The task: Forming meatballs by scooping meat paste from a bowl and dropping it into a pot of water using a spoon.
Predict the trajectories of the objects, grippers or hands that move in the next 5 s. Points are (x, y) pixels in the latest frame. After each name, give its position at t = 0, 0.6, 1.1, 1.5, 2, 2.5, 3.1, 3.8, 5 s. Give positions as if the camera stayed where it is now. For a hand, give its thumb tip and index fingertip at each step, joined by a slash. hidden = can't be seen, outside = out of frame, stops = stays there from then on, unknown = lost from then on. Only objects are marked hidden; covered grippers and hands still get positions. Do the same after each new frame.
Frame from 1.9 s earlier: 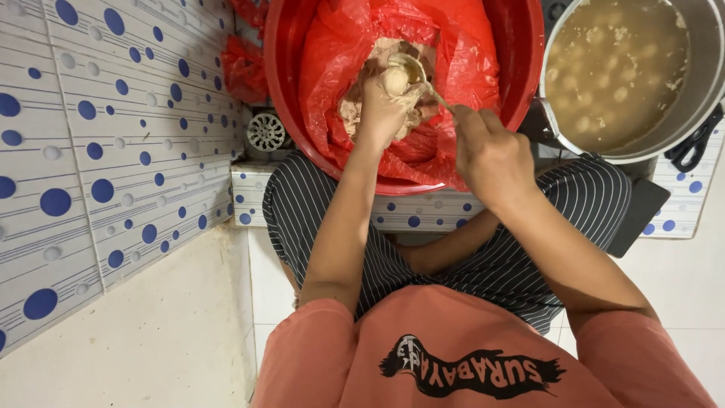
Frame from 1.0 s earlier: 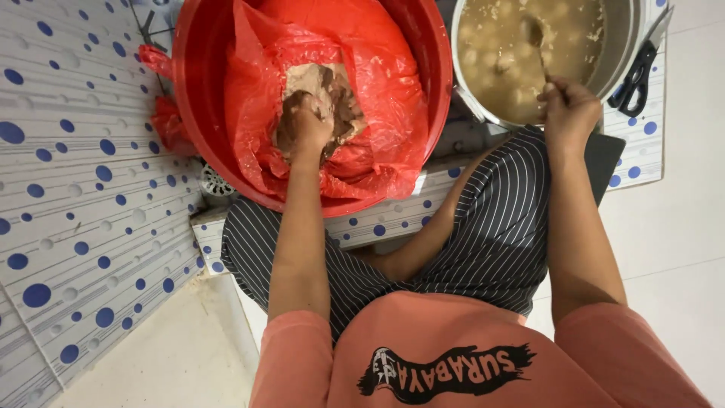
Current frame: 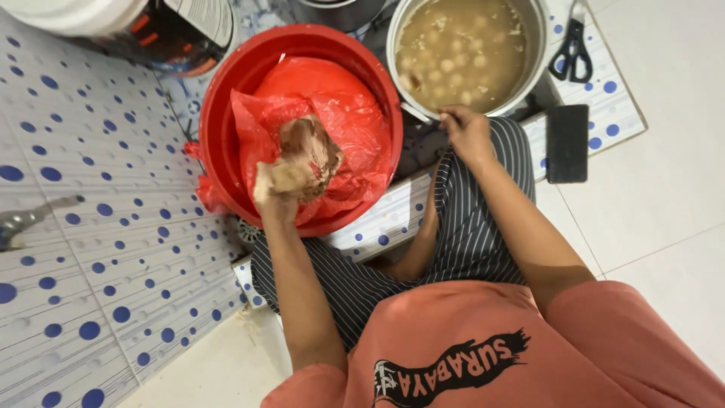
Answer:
gold metal spoon: (420, 99) (421, 85) (424, 85) (429, 85) (425, 87) (386, 88) (264, 157) (434, 106) (405, 100)
beige meatball: hidden hidden (275, 162) (248, 167) (266, 163) (260, 167) (273, 160) (414, 92) hidden
left hand: (257, 165)/(276, 174) (251, 149)/(256, 157) (247, 150)/(270, 159) (262, 158)/(265, 163) (287, 156)/(271, 147) (275, 151)/(279, 149) (295, 152)/(287, 142) (317, 168)/(313, 162) (292, 161)/(288, 164)
right hand: (444, 116)/(442, 110) (434, 107)/(430, 110) (438, 110)/(436, 112) (443, 112)/(441, 114) (442, 119)/(436, 120) (412, 120)/(406, 113) (309, 164)/(292, 156) (461, 125)/(455, 119) (424, 122)/(420, 114)

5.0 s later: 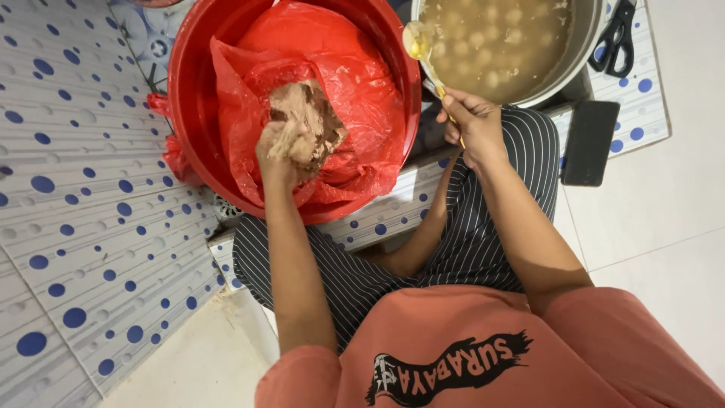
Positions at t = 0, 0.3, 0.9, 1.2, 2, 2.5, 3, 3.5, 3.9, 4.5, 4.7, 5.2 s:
gold metal spoon: (429, 68) (428, 65) (436, 59) (430, 64) (422, 57) (295, 118) (307, 143) (476, 45) (426, 87) (341, 160) (332, 162) (430, 71)
beige meatball: hidden (271, 143) (283, 137) (279, 138) (273, 133) (283, 131) (281, 140) (458, 30) hidden hidden hidden hidden
left hand: (293, 126)/(289, 129) (303, 142)/(289, 136) (306, 136)/(291, 125) (303, 134)/(294, 130) (286, 127)/(283, 127) (303, 123)/(293, 113) (317, 131)/(313, 122) (316, 132)/(306, 137) (305, 127)/(295, 137) (328, 129)/(316, 124) (303, 122)/(288, 118) (294, 125)/(289, 136)
right hand: (448, 96)/(445, 87) (448, 98)/(446, 88) (454, 93)/(451, 84) (449, 95)/(447, 84) (442, 90)/(436, 80) (353, 140)/(333, 127) (349, 156)/(336, 149) (495, 69)/(490, 65) (495, 44)/(491, 41) (365, 169)/(355, 164) (373, 169)/(361, 165) (453, 103)/(449, 94)

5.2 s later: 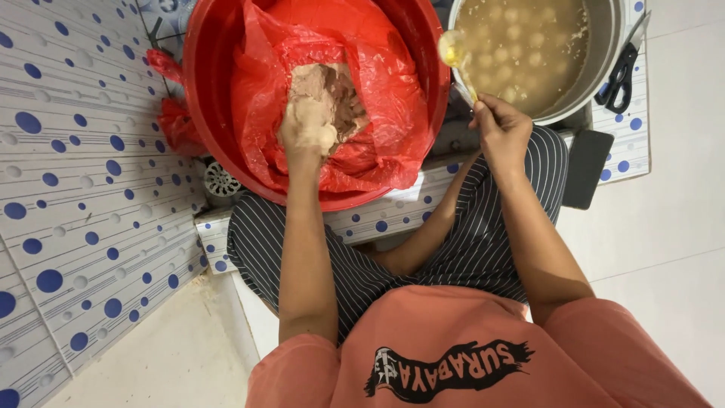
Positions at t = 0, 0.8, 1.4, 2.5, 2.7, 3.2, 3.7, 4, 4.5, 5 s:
gold metal spoon: (461, 70) (457, 65) (453, 48) (352, 123) (450, 62) (412, 101) (373, 142) (368, 136) (451, 9) (447, 16)
beige meatball: hidden hidden (308, 104) (328, 115) (429, 38) hidden hidden hidden hidden hidden
left hand: (318, 102)/(310, 113) (313, 104)/(312, 101) (304, 99)/(317, 86) (338, 124)/(333, 108) (336, 114)/(332, 111) (334, 100)/(319, 117) (353, 108)/(351, 99) (316, 92)/(312, 93) (306, 103)/(308, 94) (337, 98)/(330, 86)
right hand: (479, 105)/(476, 95) (472, 100)/(470, 90) (470, 90)/(468, 77) (392, 138)/(382, 133) (481, 87)/(471, 87) (542, 23)/(541, 21) (399, 151)/(390, 149) (411, 149)/(400, 142) (471, 49)/(470, 36) (462, 54)/(461, 39)

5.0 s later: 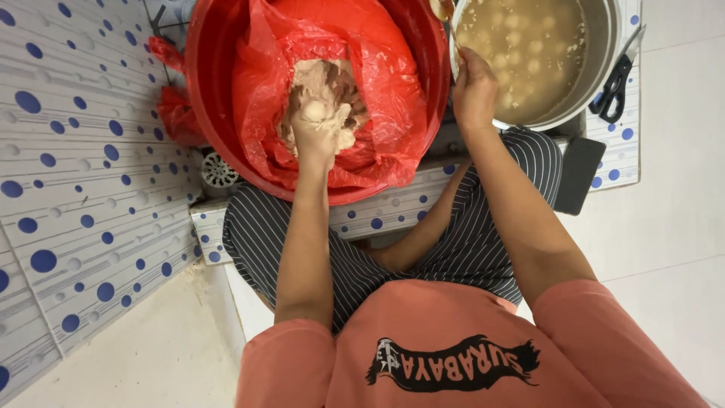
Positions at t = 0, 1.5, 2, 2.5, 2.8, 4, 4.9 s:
gold metal spoon: (450, 27) (336, 102) (368, 127) (509, 89) (418, 117) (424, 108) (424, 102)
beige meatball: (315, 111) (320, 109) (346, 116) hidden hidden hidden hidden
left hand: (338, 104)/(332, 91) (351, 110)/(337, 94) (348, 113)/(345, 109) (337, 106)/(331, 109) (357, 107)/(335, 109) (318, 103)/(324, 112) (328, 93)/(330, 89)
right hand: (464, 65)/(463, 50) (394, 128)/(376, 111) (411, 148)/(400, 140) (528, 110)/(523, 102) (452, 138)/(445, 135) (447, 135)/(442, 126) (447, 130)/(442, 119)

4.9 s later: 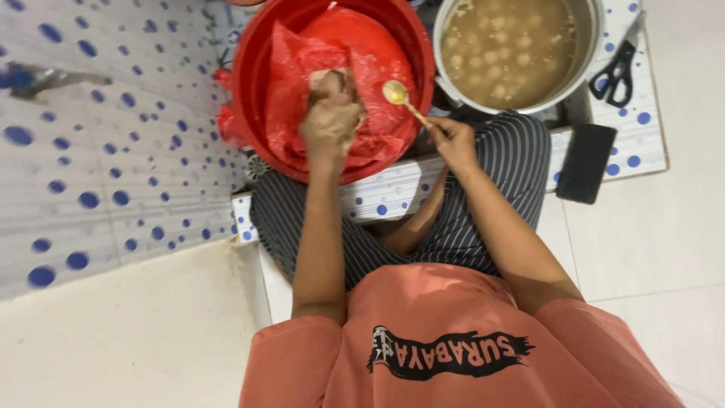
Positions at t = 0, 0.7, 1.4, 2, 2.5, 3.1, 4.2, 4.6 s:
gold metal spoon: (408, 105) (416, 94) (384, 109) (362, 132) (467, 94) (484, 82) (442, 97) (494, 67)
beige meatball: hidden (346, 125) (346, 125) (339, 126) (449, 81) (462, 68) hidden hidden
left hand: (324, 99)/(327, 97) (377, 120)/(361, 108) (375, 127)/(365, 112) (372, 126)/(367, 121) (369, 131)/(359, 131) (350, 114)/(339, 122) (321, 118)/(321, 128) (342, 125)/(340, 117)
right hand: (430, 128)/(425, 119) (443, 121)/(437, 110) (424, 134)/(414, 123) (394, 149)/(383, 144) (496, 121)/(488, 120) (508, 103)/(504, 100) (469, 116)/(469, 113) (508, 99)/(507, 93)

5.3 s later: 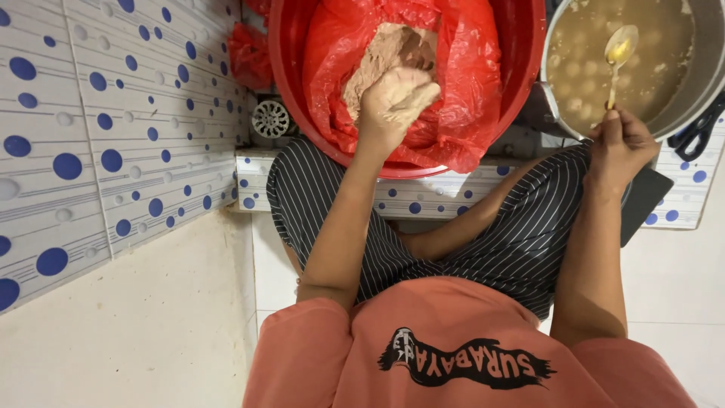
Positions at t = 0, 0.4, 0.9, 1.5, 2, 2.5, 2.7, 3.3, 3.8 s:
gold metal spoon: (615, 70) (581, 58) (451, 80) (435, 115) (615, 74) (613, 76) (625, 72) (638, 84) (598, 97)
beige meatball: hidden (398, 94) (406, 94) (416, 105) (601, 60) hidden hidden hidden hidden
left hand: (429, 94)/(426, 81) (429, 98)/(418, 96) (437, 106)/(427, 84) (421, 112)/(418, 99) (380, 89)/(389, 66) (397, 68)/(413, 60) (398, 73)/(406, 80) (389, 97)/(387, 81) (369, 67)/(369, 60)
right hand: (612, 115)/(610, 105) (587, 106)/(588, 90) (507, 124)/(494, 102) (469, 145)/(461, 138) (629, 112)/(632, 98) (622, 114)/(626, 100) (631, 114)/(634, 99) (642, 124)/(643, 110) (607, 126)/(607, 121)

